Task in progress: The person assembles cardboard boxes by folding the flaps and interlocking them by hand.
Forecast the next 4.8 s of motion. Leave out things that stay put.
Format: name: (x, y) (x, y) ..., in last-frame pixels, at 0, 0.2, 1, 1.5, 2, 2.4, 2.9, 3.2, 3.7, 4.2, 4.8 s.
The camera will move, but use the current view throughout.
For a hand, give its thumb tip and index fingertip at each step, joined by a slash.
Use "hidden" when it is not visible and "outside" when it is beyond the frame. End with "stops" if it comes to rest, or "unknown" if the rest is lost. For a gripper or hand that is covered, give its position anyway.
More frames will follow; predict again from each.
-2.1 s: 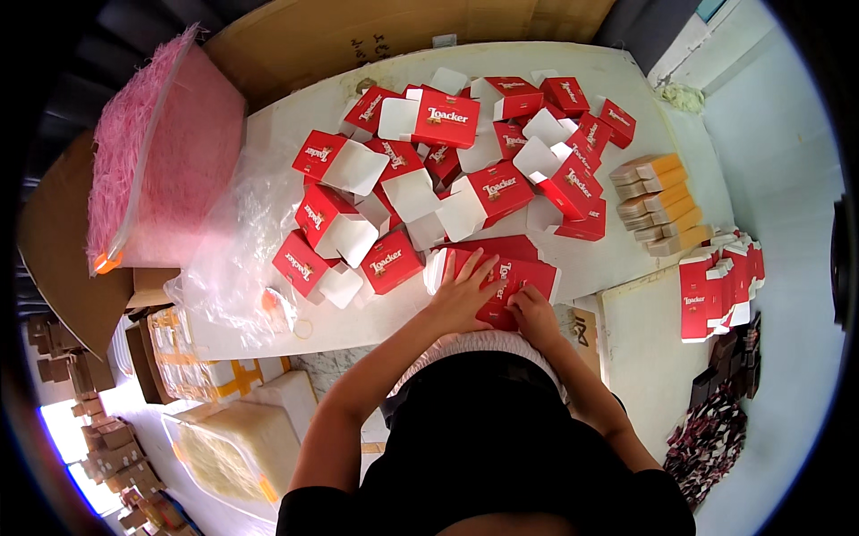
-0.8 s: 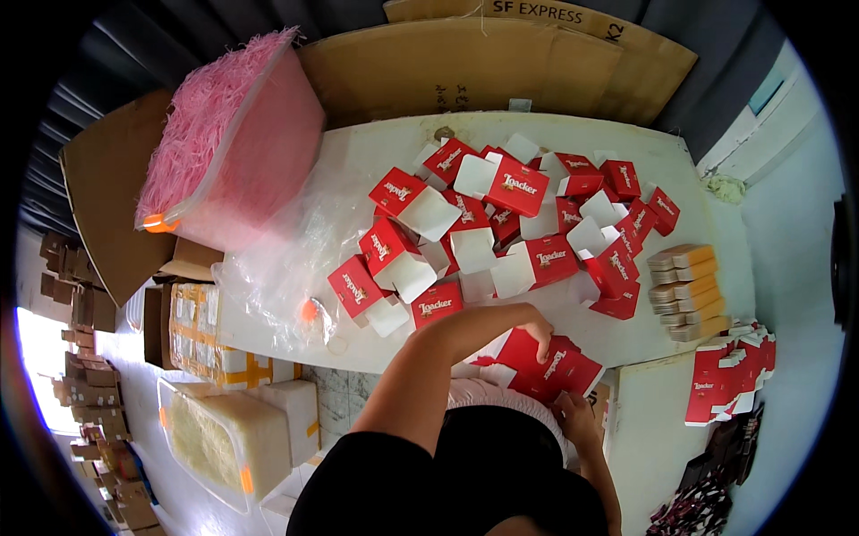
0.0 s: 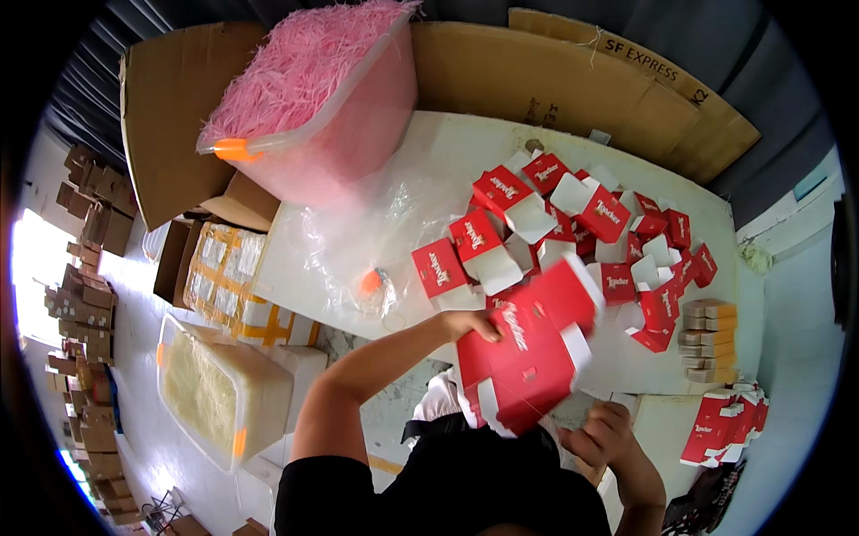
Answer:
stack of flat red Loacker cartons: (526, 348) (463, 339) (356, 328) (308, 320) (269, 378) (346, 317) (565, 351) (579, 354) (584, 326) (598, 335) (613, 346)
left hand: (495, 340)/(519, 325) (417, 338)/(450, 326) unknown
right hand: (559, 428)/(577, 439) (510, 403)/(527, 412) (428, 330)/(439, 359) (386, 418)/(407, 413) (411, 333)/(411, 314) (461, 372)/(465, 346) (585, 379)/(593, 368) (599, 373)/(598, 365) (600, 335)/(599, 338) (630, 399)/(637, 404) (714, 382)/(705, 395)

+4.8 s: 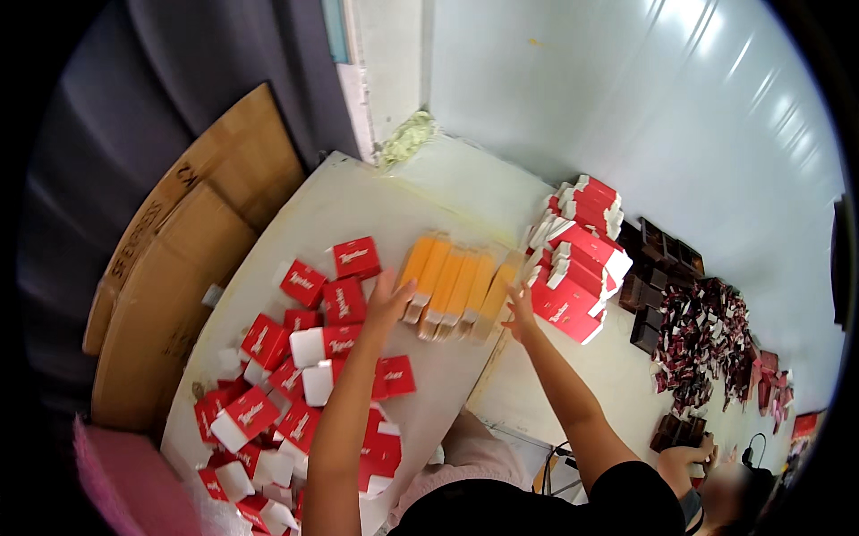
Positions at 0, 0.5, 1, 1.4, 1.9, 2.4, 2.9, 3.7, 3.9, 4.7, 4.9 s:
stack of flat red Loacker cartons: (376, 453) (376, 453) (376, 453) (376, 453) (376, 453) (376, 453) (376, 453) (362, 449) (366, 442) (353, 443) (353, 443)
bundle of flat yellow cartons: (456, 287) (452, 292) (478, 247) (488, 243) (479, 250) (445, 287) (481, 317) stops
red Loacker box: hidden hidden hidden hidden hidden hidden hidden (366, 441) (366, 439) (339, 471) (335, 485)
left hand: (409, 280)/(394, 270) (425, 291)/(408, 267) (460, 252)/(440, 230) (469, 256)/(448, 230) (460, 213)/(447, 210) (430, 254)/(418, 240) (463, 294)/(447, 278) (382, 519)/(377, 513) (378, 525)/(373, 518) (384, 508)/(308, 459) (392, 517)/(316, 471)
right hand: (507, 283)/(523, 282) (476, 311)/(494, 296) (509, 249)/(522, 239) (525, 256)/(538, 251) (498, 204)/(506, 210) (473, 244)/(484, 249) (508, 265)/(514, 262) (390, 431)/(391, 395) (396, 429)/(404, 402) (344, 475)/(350, 471) (345, 512)/(344, 497)

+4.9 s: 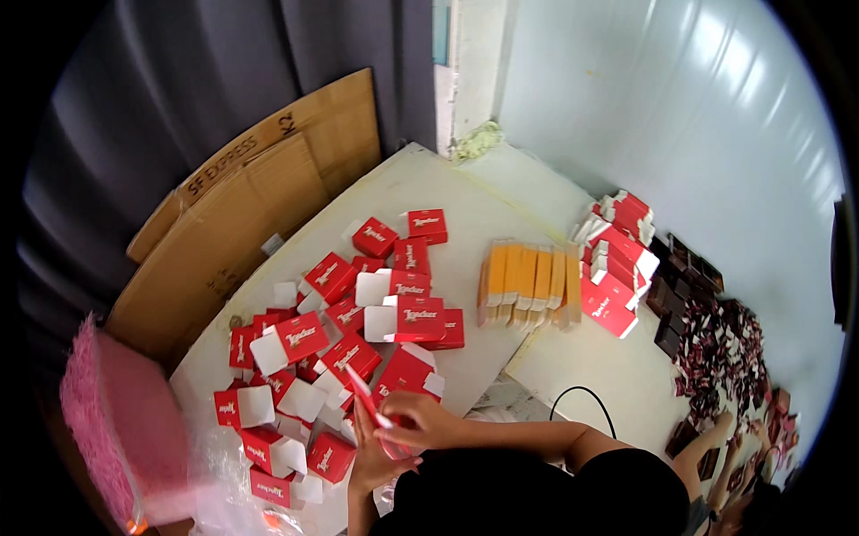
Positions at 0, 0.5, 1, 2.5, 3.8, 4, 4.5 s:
red Loacker box: (376, 413) (375, 426) (383, 443) (391, 469) (395, 469) (395, 464) (539, 219)
left hand: (422, 461)/(358, 398) (380, 449)/(360, 405) (379, 435)/(368, 415) (406, 451)/(368, 390) (414, 442)/(402, 417) (400, 426)/(388, 403) (352, 445)/(344, 433)
right hand: (384, 434)/(386, 420) (402, 398)/(415, 336) (392, 378)/(367, 384) (411, 422)/(372, 397) (419, 444)/(379, 416) (415, 445)/(379, 408) (542, 254)/(533, 257)

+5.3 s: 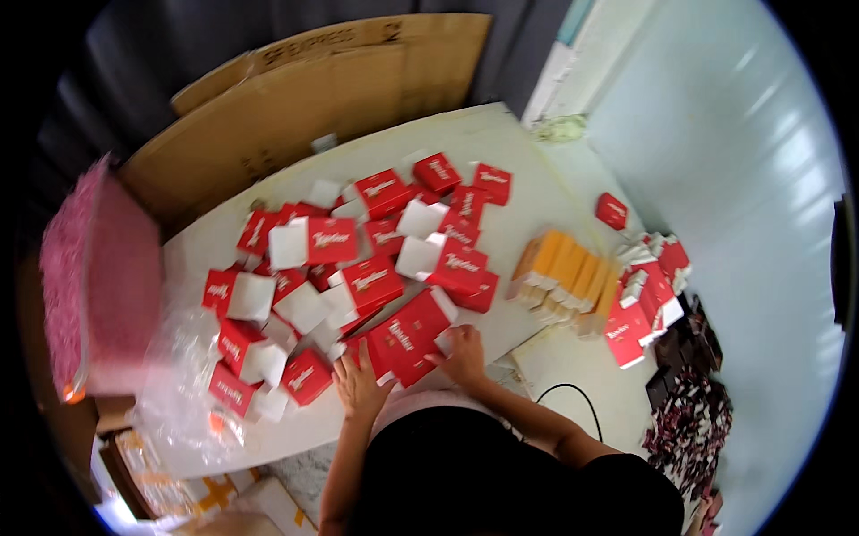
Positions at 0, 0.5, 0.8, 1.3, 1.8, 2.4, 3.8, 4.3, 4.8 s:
red Loacker box: (407, 336) (411, 333) (403, 338) (373, 355) (380, 377) (389, 393) (397, 423) (394, 427) (400, 419)
left hand: (393, 382)/(361, 345) (401, 372)/(373, 328) (383, 359)/(369, 345) (409, 416)/(339, 340) (414, 417)/(356, 340) (383, 411)/(354, 340) (412, 403)/(395, 333) (406, 408)/(387, 340) (403, 391)/(402, 354)
right hand: (431, 357)/(449, 331) (421, 365)/(442, 340) (429, 358)/(447, 335) (413, 387)/(413, 348) (409, 411)/(399, 380) (408, 347)/(382, 334) (421, 389)/(387, 359) (405, 401)/(380, 367) (395, 414)/(390, 349)

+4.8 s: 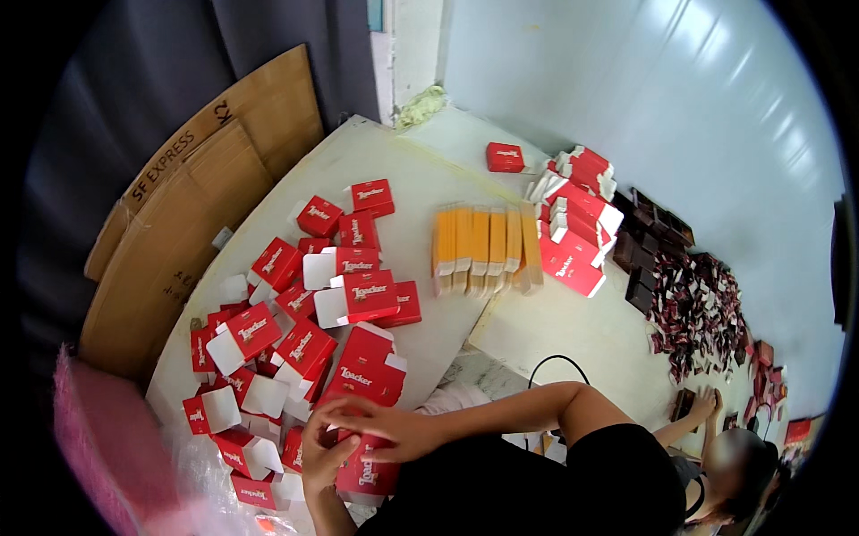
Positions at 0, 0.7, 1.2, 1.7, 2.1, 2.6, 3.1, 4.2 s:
stack of flat red Loacker cartons: (365, 370) (365, 370) (365, 370) (365, 370) (365, 370) (367, 376) (368, 383) (366, 407)
red Loacker box: (368, 462) (493, 186) (484, 191) stops
flat red Loacker carton: hidden (361, 381) (361, 381) (361, 380) (351, 388) (332, 397) (366, 384) hidden
left hand: (358, 437)/(343, 406) (323, 425)/(313, 412) (387, 417)/(331, 397) (388, 416)/(332, 395) (396, 419)/(331, 385) (387, 427)/(325, 379) (350, 403)/(325, 392) (334, 409)/(350, 400)
right hand: (364, 459)/(329, 408) (517, 213)/(511, 215) (409, 374)/(405, 350) (408, 370)/(405, 348) (396, 376)/(398, 372) (385, 379)/(390, 375) (399, 355)/(402, 355) (438, 378)/(416, 326)

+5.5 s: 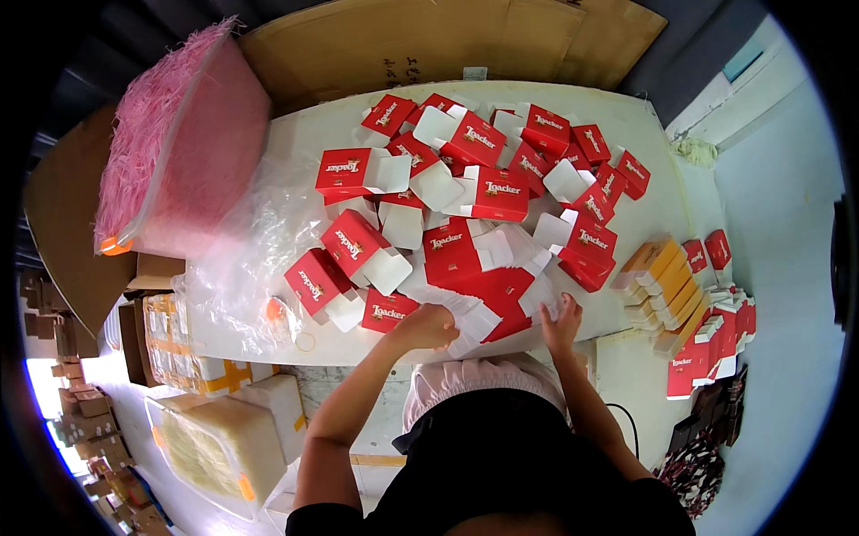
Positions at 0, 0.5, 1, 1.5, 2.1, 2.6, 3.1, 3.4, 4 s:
stack of flat red Loacker cartons: (486, 297) (482, 281) (484, 290) (492, 319) (505, 300) (504, 292) stops
red Loacker box: hidden hidden hidden (480, 325) (488, 302) (486, 297) (483, 301) (486, 324) (493, 338)
left hand: (454, 331)/(446, 338) (459, 243)/(439, 225) (481, 277)/(459, 242) (489, 312)/(479, 268) (487, 339)/(484, 269) (490, 337)/(486, 270) (492, 336)/(489, 273) (494, 339)/(477, 270) (476, 297)/(473, 310)
right hand: (543, 305)/(566, 291) (497, 311)/(512, 306) (487, 334)/(502, 329) (495, 345)/(494, 327) (508, 327)/(522, 298) (500, 311)/(513, 294) (495, 302)/(510, 295) (518, 330)/(527, 315) (542, 328)/(555, 333)

